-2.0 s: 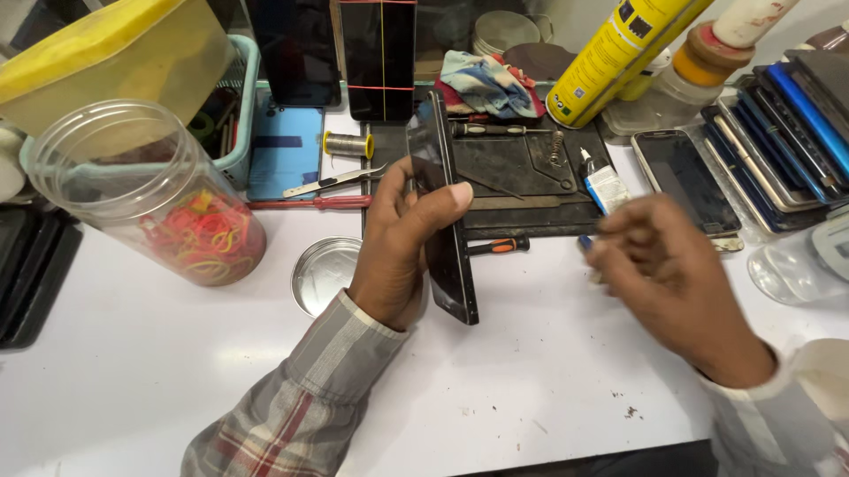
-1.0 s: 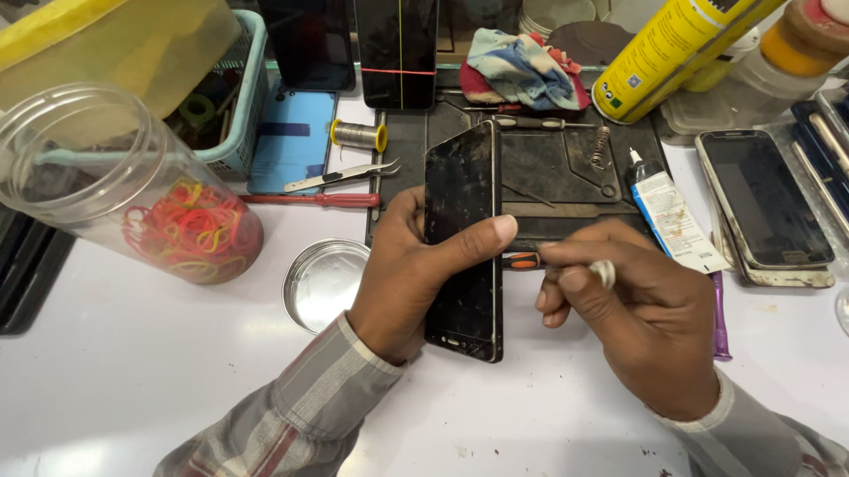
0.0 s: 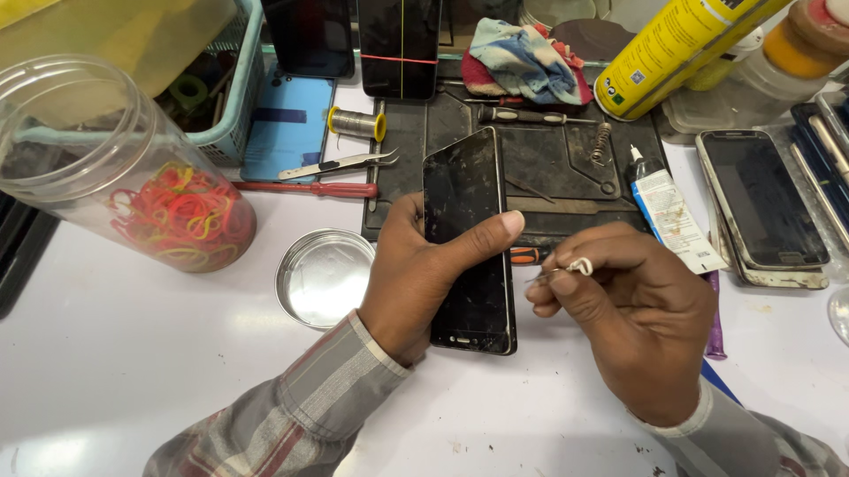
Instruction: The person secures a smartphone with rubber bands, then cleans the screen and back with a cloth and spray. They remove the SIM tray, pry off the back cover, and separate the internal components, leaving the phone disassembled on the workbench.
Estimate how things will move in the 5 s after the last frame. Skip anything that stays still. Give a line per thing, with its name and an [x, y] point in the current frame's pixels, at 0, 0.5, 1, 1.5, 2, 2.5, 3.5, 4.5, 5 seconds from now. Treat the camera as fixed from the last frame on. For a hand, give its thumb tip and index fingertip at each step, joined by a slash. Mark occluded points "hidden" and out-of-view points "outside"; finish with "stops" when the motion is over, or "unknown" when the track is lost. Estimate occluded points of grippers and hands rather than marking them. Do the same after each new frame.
black smartphone: [468, 238] [470, 241] [470, 241] [472, 246] [465, 243] [458, 232] [459, 222] [447, 213] [433, 203]
SIM ejector pin: [562, 270] [542, 273] [542, 273] [536, 286] [536, 277] [629, 234] [516, 364] stops
SIM tray: hidden hidden hidden hidden hidden hidden hidden [526, 283] [545, 231]
left hand: [509, 221]/[470, 206] [510, 222]/[485, 218] [512, 221]/[468, 208] [517, 227]/[477, 209] [511, 226]/[469, 205] [509, 217]/[456, 191] [527, 234]/[432, 168] [512, 216]/[422, 159] [490, 195]/[420, 159]
right hand: [565, 275]/[570, 264] [544, 287]/[556, 270] [547, 290]/[558, 272] [543, 301]/[552, 280] [535, 293]/[552, 274] [614, 244]/[641, 218] [521, 307]/[524, 309] [555, 283]/[550, 291] [569, 248]/[570, 245]

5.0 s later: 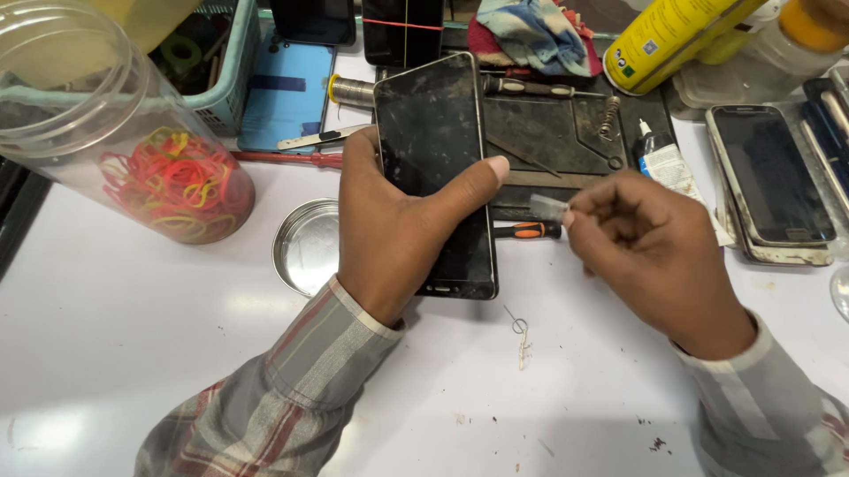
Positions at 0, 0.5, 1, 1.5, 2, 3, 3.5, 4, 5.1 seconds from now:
black smartphone: [436, 176] [424, 165] [403, 152] [420, 161] [487, 218] [580, 243] [573, 291] [576, 295] [559, 300]
SIM tray: [549, 208] [551, 184] [530, 205] [530, 205] [530, 205] hidden hidden hidden hidden
orange and black screwdriver: [517, 231] [517, 231] [505, 242] [594, 161] [602, 159] stops
left hand: [496, 166]/[423, 131] [462, 142]/[441, 136] [433, 123]/[402, 119] [443, 135]/[430, 134] [497, 209]/[487, 166] [516, 256]/[533, 208] [533, 252]/[534, 151] [534, 238]/[534, 158] [522, 242]/[532, 176]
right hand: [573, 225]/[573, 222] [571, 202]/[573, 184] [514, 256]/[515, 238] [602, 184]/[616, 173] [537, 320]/[492, 237] [649, 178]/[577, 174] [599, 196]/[536, 216] [598, 199]/[541, 225] [595, 210]/[537, 223]

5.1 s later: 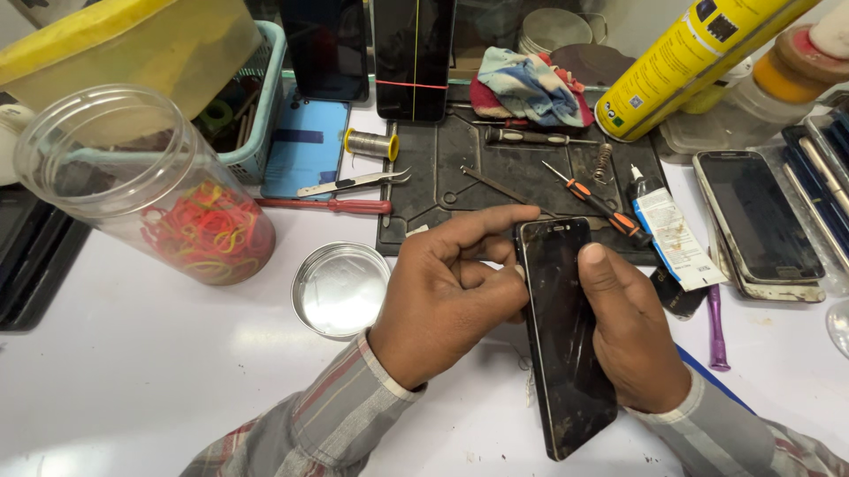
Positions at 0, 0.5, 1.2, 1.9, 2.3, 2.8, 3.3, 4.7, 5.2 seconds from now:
black smartphone: [564, 335] [559, 323] [569, 313] [581, 305] [581, 328] [577, 336] [572, 322] [560, 253] [562, 257]
left hand: [526, 280]/[533, 217] [525, 296]/[534, 205] [543, 320]/[538, 184] [543, 315]/[536, 184] [529, 279]/[547, 200] [526, 257]/[546, 233] [515, 245]/[532, 225] [497, 217]/[504, 197] [469, 180]/[490, 157]
right hand: [594, 248]/[540, 260] [598, 245]/[548, 247] [617, 239]/[561, 235] [627, 227]/[564, 224] [613, 235]/[552, 244] [605, 248]/[550, 258] [590, 238]/[546, 252] [553, 331]/[570, 217] [581, 333]/[544, 242]

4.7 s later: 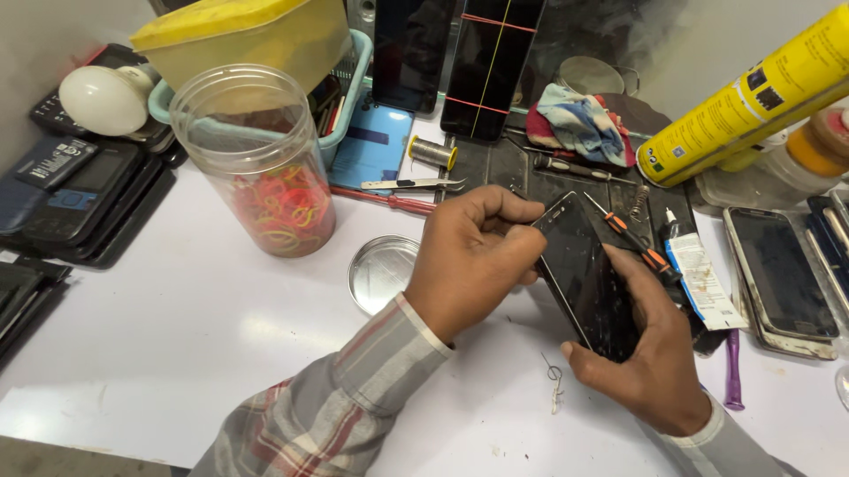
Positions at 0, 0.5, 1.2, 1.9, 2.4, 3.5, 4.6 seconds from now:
black smartphone: [588, 278] [590, 281] [543, 291] [583, 350] [588, 362] [579, 367] [592, 357]
left hand: [536, 235]/[543, 218] [520, 197]/[537, 179] [526, 242]/[593, 239] [601, 401]/[600, 301] [614, 398]/[606, 305] [631, 405]/[592, 304] [590, 361]/[594, 315]
right hand: [568, 352]/[599, 248] [598, 356]/[569, 268] [578, 293]/[571, 264] [688, 292]/[674, 281] [696, 305]/[676, 294] [687, 298]/[653, 308] [710, 356]/[645, 341]

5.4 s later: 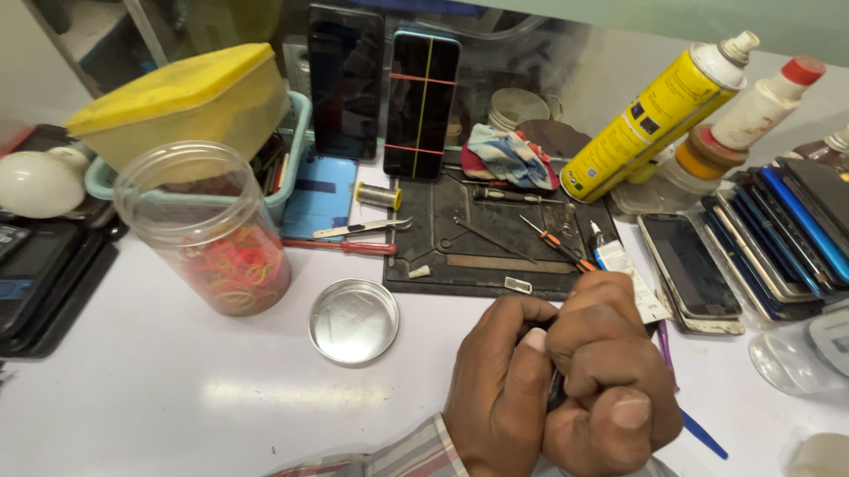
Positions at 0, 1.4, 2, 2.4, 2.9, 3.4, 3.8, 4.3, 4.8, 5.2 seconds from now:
black smartphone: [556, 382] [483, 326] [467, 338] [441, 327] [477, 342] [465, 364] [475, 390] [482, 386] stops
black pry card: hidden [614, 311] [567, 283] [506, 311] [525, 357] [518, 326] [534, 316] [558, 321] [533, 352] [546, 347]
left hand: [538, 336]/[551, 317] [446, 261]/[509, 282] [403, 231]/[512, 259] [383, 229]/[457, 240] [454, 257]/[453, 253] [474, 273]/[479, 260] [486, 285]/[493, 291] [496, 295]/[496, 284] stops
right hand: [628, 385]/[578, 373] [629, 341]/[634, 334] [599, 257]/[587, 261] [524, 297]/[506, 296] [489, 372]/[513, 367] [523, 336]/[520, 305] [541, 327]/[545, 278] [559, 337]/[560, 316] [518, 363]/[525, 350] [533, 357]/[545, 355]

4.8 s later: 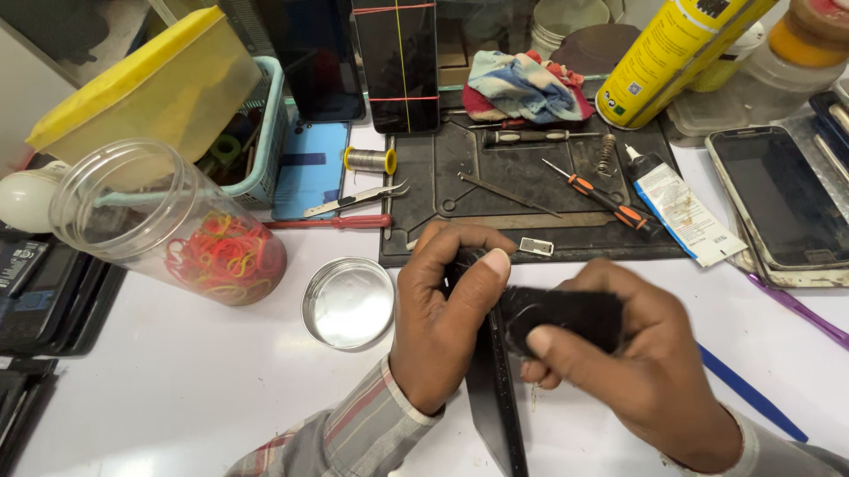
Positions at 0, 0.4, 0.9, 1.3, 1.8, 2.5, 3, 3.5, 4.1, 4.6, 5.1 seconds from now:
black smartphone: [492, 367] [490, 367] [493, 369] [493, 372] [493, 376] [488, 383] [489, 383] [490, 383] [490, 387] [479, 383] [453, 335]
black pry card: [564, 322] [574, 318] [581, 326] [579, 322] [575, 335] [560, 343] [559, 350] [552, 352] [555, 359] [534, 416] [528, 400]
left hand: [497, 264]/[504, 253] [497, 270]/[505, 252] [501, 273]/[502, 246] [512, 275]/[495, 229] [507, 279]/[497, 236] [513, 291]/[506, 256] [509, 281]/[505, 255] [515, 275]/[506, 253] [515, 291]/[498, 246] [499, 286]/[490, 240] [435, 220]/[440, 216]
right hand: [544, 336]/[555, 319] [558, 331]/[574, 327] [556, 337]/[587, 345] [550, 337]/[551, 317] [541, 345]/[538, 342] [529, 356]/[528, 366] [525, 363]/[536, 382] [528, 358]/[523, 366] [522, 375]/[524, 378] [500, 446]/[512, 422] [499, 431]/[531, 430]

